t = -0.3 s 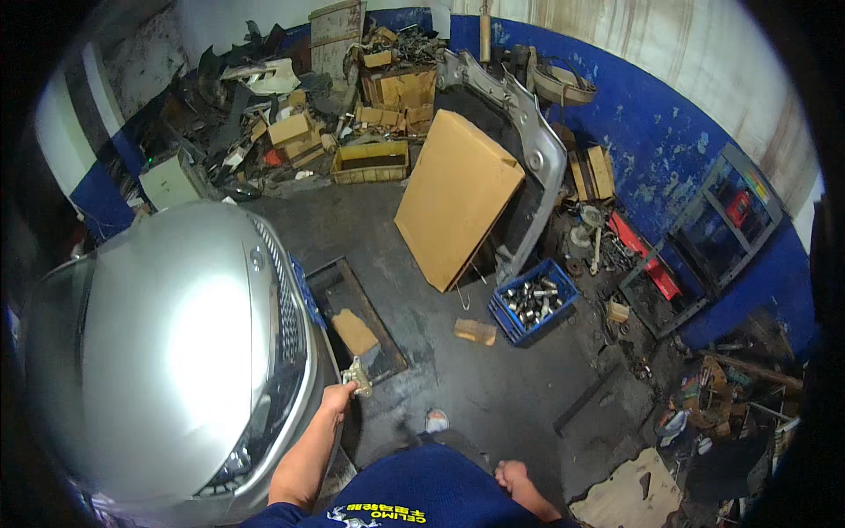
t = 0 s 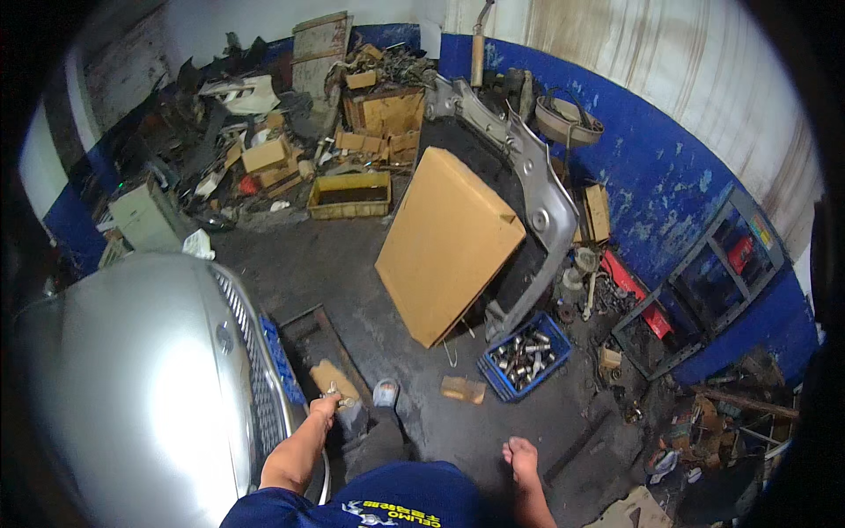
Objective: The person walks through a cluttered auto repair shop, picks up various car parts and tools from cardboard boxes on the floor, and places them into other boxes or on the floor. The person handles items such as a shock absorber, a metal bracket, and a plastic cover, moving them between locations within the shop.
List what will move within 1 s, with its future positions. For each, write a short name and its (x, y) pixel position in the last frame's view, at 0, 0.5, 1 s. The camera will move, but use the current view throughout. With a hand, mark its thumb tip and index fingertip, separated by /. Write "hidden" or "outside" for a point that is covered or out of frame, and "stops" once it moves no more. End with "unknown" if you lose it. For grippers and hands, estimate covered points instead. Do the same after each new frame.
small metal latch part: (333, 392) (372, 71) hidden
left hand: (341, 393)/(338, 401) (385, 111)/(377, 121) (355, 341)/(352, 342)
right hand: (512, 443)/(507, 449) (481, 403)/(478, 407) (480, 402)/(479, 406)

